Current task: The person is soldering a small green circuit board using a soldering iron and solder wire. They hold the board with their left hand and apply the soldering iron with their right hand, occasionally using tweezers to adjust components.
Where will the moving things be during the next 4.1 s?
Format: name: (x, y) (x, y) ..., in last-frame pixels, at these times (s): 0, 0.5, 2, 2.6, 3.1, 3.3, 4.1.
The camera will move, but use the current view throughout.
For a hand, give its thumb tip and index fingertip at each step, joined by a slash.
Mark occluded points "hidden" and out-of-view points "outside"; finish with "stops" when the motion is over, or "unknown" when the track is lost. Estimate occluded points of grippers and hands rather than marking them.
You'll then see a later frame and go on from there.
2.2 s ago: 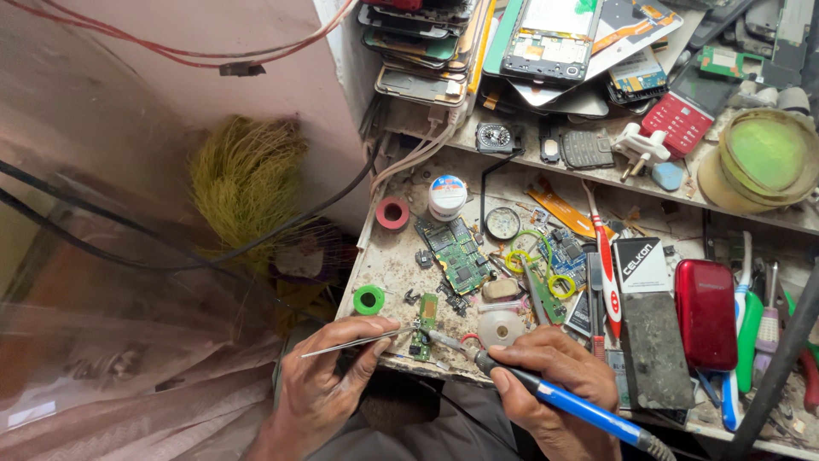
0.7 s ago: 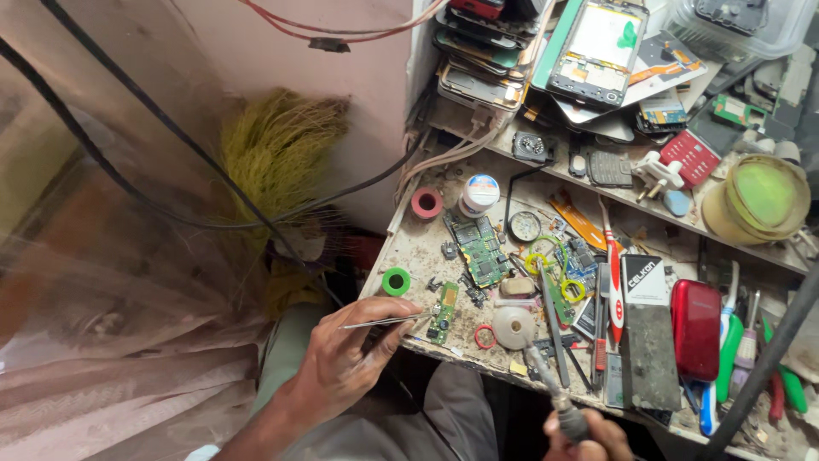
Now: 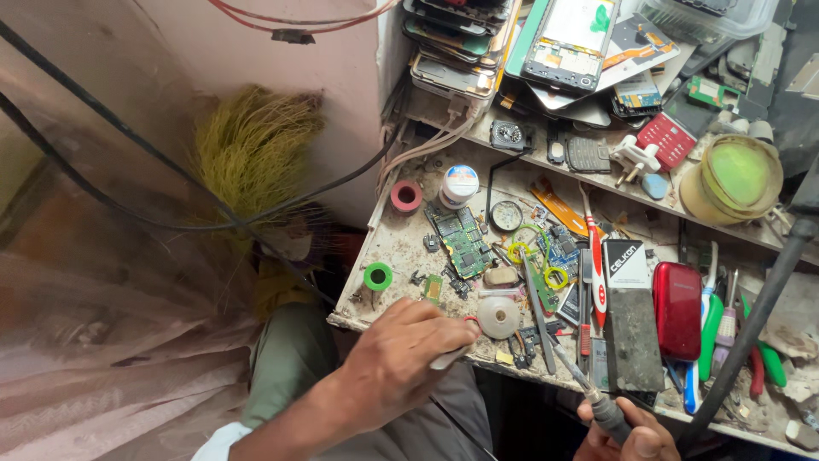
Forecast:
blue-handled soldering iron: (609, 416) (577, 406) (541, 394) (517, 385) (516, 386) (516, 387) (495, 372)
metal tweezers: (450, 356) (392, 338) (342, 347) (340, 339) (340, 339) (340, 338) (352, 330)
left hand: (457, 355)/(470, 334) (431, 332)/(428, 315) (378, 338)/(366, 323) (377, 337)/(366, 317) (377, 335)/(365, 318) (378, 336)/(366, 318) (382, 330)/(368, 311)
right hand: (652, 423)/(622, 401) (604, 443)/(596, 395) (552, 397)/(558, 385) (526, 389)/(533, 375) (525, 390)/(534, 377) (525, 392)/(534, 379) (506, 378)/(513, 364)

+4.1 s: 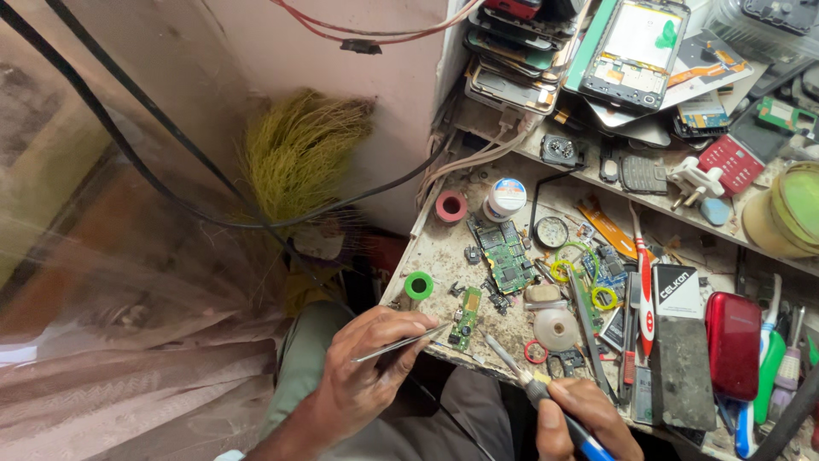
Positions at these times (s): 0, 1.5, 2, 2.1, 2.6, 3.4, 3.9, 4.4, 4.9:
blue-handled soldering iron: (540, 394) (525, 378) (524, 374) (524, 374) (521, 373) (521, 371) (521, 371) (511, 373) (507, 371)
right hand: (551, 401)/(560, 387) (529, 382)/(535, 368) (531, 380)/(536, 365) (531, 380)/(536, 365) (529, 378)/(533, 363) (530, 378)/(532, 361) (530, 378)/(534, 363) (513, 389)/(523, 370) (509, 383)/(520, 363)

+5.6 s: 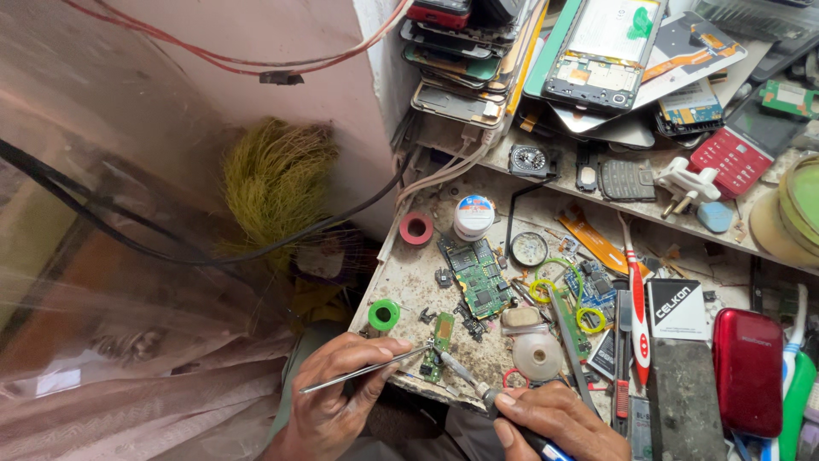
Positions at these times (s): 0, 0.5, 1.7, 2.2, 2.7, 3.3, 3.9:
blue-handled soldering iron: (496, 403) (501, 404) (458, 383) (450, 384) (447, 382) (514, 409) (500, 408)
metal tweezers: (362, 370) (365, 370) (349, 376) (347, 377) (349, 377) (364, 370) (369, 371)
left hand: (398, 367)/(387, 352) (399, 368)/(387, 351) (388, 377)/(372, 359) (385, 377)/(372, 360) (386, 378)/(370, 360) (398, 369)/(382, 353) (404, 368)/(383, 353)
right hand: (500, 415)/(505, 398) (509, 412)/(513, 398) (456, 391)/(462, 380) (446, 400)/(446, 386) (445, 395)/(443, 382) (525, 419)/(531, 401) (511, 416)/(516, 402)

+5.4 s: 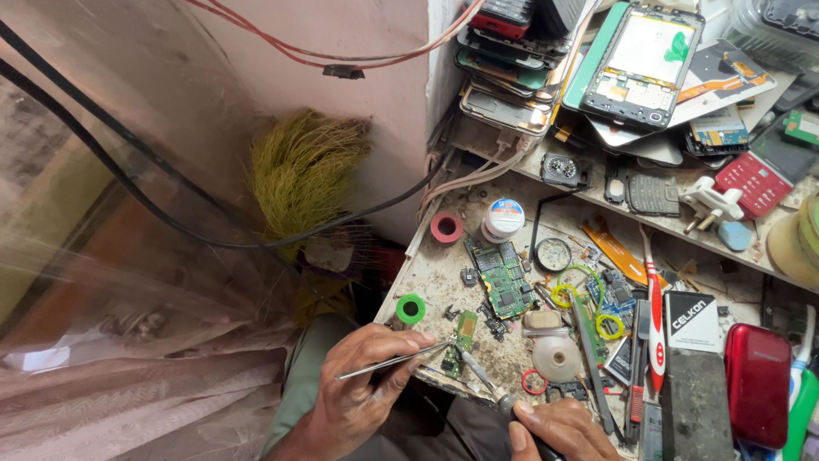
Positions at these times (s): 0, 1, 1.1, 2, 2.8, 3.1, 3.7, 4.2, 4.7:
right hand: (516, 419)/(527, 404) (515, 417)/(526, 405) (511, 421)/(524, 408) (516, 419)/(522, 406) (512, 420)/(520, 408) (508, 423)/(513, 413) (508, 422)/(516, 412) (509, 423)/(519, 411) (504, 417)/(516, 405)

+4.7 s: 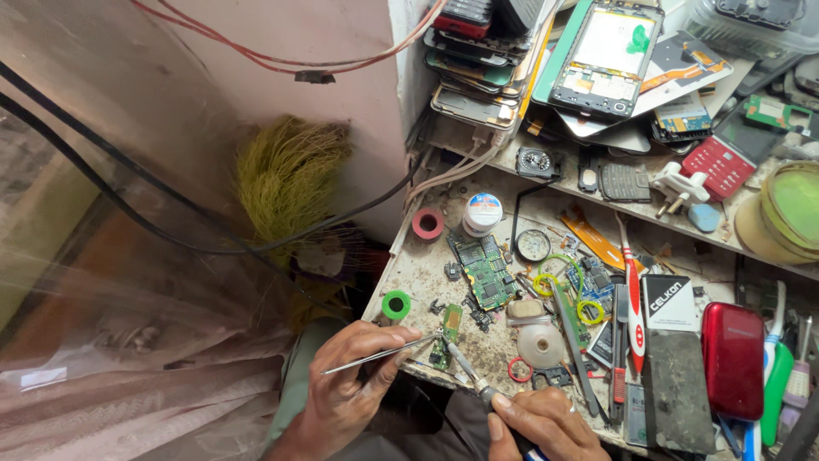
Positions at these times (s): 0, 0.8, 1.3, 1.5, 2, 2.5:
right hand: (493, 410)/(502, 397) (498, 407)/(507, 395) (503, 407)/(510, 395) (511, 404)/(515, 396) stops

